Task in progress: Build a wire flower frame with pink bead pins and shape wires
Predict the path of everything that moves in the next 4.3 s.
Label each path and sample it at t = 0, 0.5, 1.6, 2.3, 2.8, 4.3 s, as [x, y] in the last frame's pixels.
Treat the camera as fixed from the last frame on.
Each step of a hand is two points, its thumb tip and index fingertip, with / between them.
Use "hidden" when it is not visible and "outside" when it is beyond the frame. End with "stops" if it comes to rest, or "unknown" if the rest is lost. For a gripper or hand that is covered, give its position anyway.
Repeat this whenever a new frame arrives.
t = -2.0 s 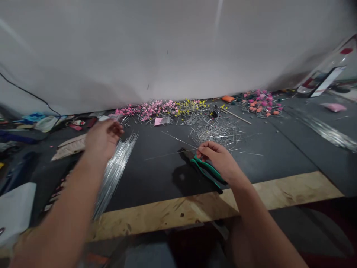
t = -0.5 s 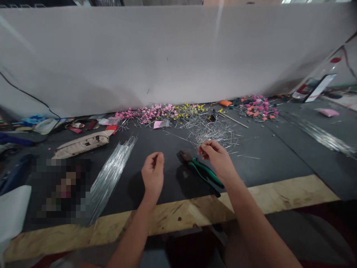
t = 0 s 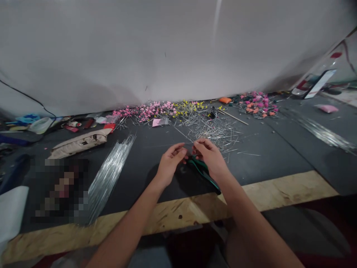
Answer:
thin V-shaped wire piece: [190, 144] [183, 147] [182, 147] stops
right hand: [196, 144]/[195, 145] [190, 152]/[188, 153] [187, 152]/[186, 155] [186, 153]/[185, 158] [186, 153]/[187, 159] [187, 154]/[187, 160]

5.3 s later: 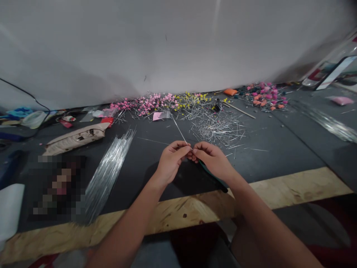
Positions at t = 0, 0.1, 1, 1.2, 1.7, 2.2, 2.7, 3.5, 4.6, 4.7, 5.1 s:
green-handled pliers: [204, 167] [204, 167] [208, 162] [210, 165] [202, 169] [199, 169] [198, 169] [197, 169] [198, 171] stops
thin V-shaped wire piece: [186, 143] [186, 143] [173, 139] [172, 140] stops
left hand: [190, 148]/[190, 147] [190, 148]/[190, 147] [178, 140]/[176, 138] [178, 141]/[176, 139] [176, 139]/[173, 138] [173, 139]/[171, 138] [172, 139]/[169, 139] [172, 140]/[170, 140] [175, 143]/[171, 136] [172, 141]/[172, 136] [167, 139]/[168, 139]
right hand: [194, 151]/[194, 156] [194, 151]/[193, 156] [210, 174]/[206, 166] [211, 183]/[203, 168] [206, 191]/[194, 168] [201, 188]/[191, 174] [201, 186]/[190, 174] [200, 186]/[191, 176] [199, 192]/[190, 181] [198, 193]/[189, 181] [199, 198]/[188, 182]

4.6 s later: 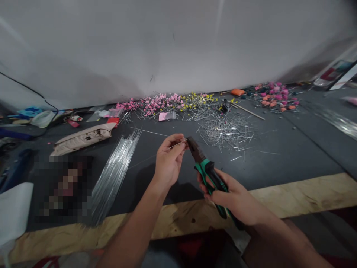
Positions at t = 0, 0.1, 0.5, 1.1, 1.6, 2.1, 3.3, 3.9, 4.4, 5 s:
green-handled pliers: [208, 173] [208, 174] [208, 177] [207, 178] [204, 179] [204, 176] [206, 172] [197, 183] [199, 180] [202, 169]
thin V-shaped wire piece: [181, 141] [181, 141] [180, 142] [178, 144] [176, 144] [175, 139] [185, 139] [174, 147] [170, 148] [177, 140]
left hand: [184, 145]/[181, 137] [182, 142]/[181, 137] [177, 141]/[178, 140] [176, 140]/[177, 142] [176, 141]/[173, 143] [175, 139]/[172, 139] [187, 145]/[185, 135] [178, 144]/[184, 141] [174, 147]/[179, 141] [180, 140]/[181, 151]
right hand: [210, 197]/[200, 184] [209, 198]/[199, 184] [211, 203]/[198, 185] [213, 206]/[197, 187] [214, 211]/[211, 192] [219, 204]/[213, 190] [216, 196]/[208, 181] [208, 210]/[200, 192] [213, 207]/[209, 191] [207, 189]/[203, 175]

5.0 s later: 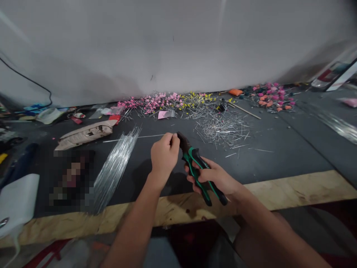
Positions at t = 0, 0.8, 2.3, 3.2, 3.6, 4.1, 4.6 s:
green-handled pliers: [196, 162] [203, 166] [190, 174] [192, 171] [191, 173] [190, 175] [190, 176]
thin V-shaped wire piece: [173, 136] [173, 142] [160, 150] [165, 152] [165, 152] [165, 149] [162, 152]
left hand: [176, 136]/[177, 146] [176, 150]/[173, 137] [161, 151]/[162, 155] [165, 156]/[169, 155] [166, 154]/[165, 147] [165, 151]/[163, 148] [165, 152]/[163, 152]
right hand: [199, 180]/[196, 169] [216, 186]/[209, 174] [204, 199]/[187, 185] [202, 194]/[189, 182] [200, 196]/[186, 186] [198, 196]/[184, 185] [195, 198]/[182, 186]

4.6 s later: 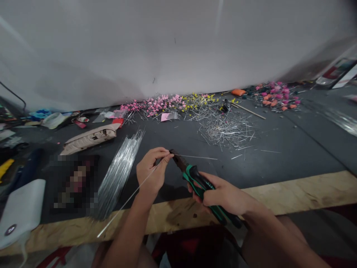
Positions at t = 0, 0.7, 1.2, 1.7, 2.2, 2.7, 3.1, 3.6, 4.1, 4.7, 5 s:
green-handled pliers: [197, 179] [196, 177] [203, 167] [203, 168] [204, 168] [206, 167] [206, 166] [199, 181] stops
thin V-shaped wire piece: [168, 155] [163, 155] [184, 174] [192, 175] [195, 175] [188, 177] [173, 164] [161, 159] stops
left hand: [171, 155]/[169, 155] [167, 156]/[167, 155] [184, 176]/[186, 175] [192, 178]/[196, 178] [196, 177]/[199, 177] [195, 174]/[198, 174] [181, 165]/[183, 163] [169, 159]/[169, 158] stops
right hand: [204, 202]/[190, 190] [199, 201]/[189, 185] [197, 179]/[195, 176] [196, 173]/[196, 177] [198, 168]/[196, 171] [199, 166]/[195, 166] [200, 170]/[196, 169] [200, 194]/[197, 196] [199, 194]/[194, 195] stops

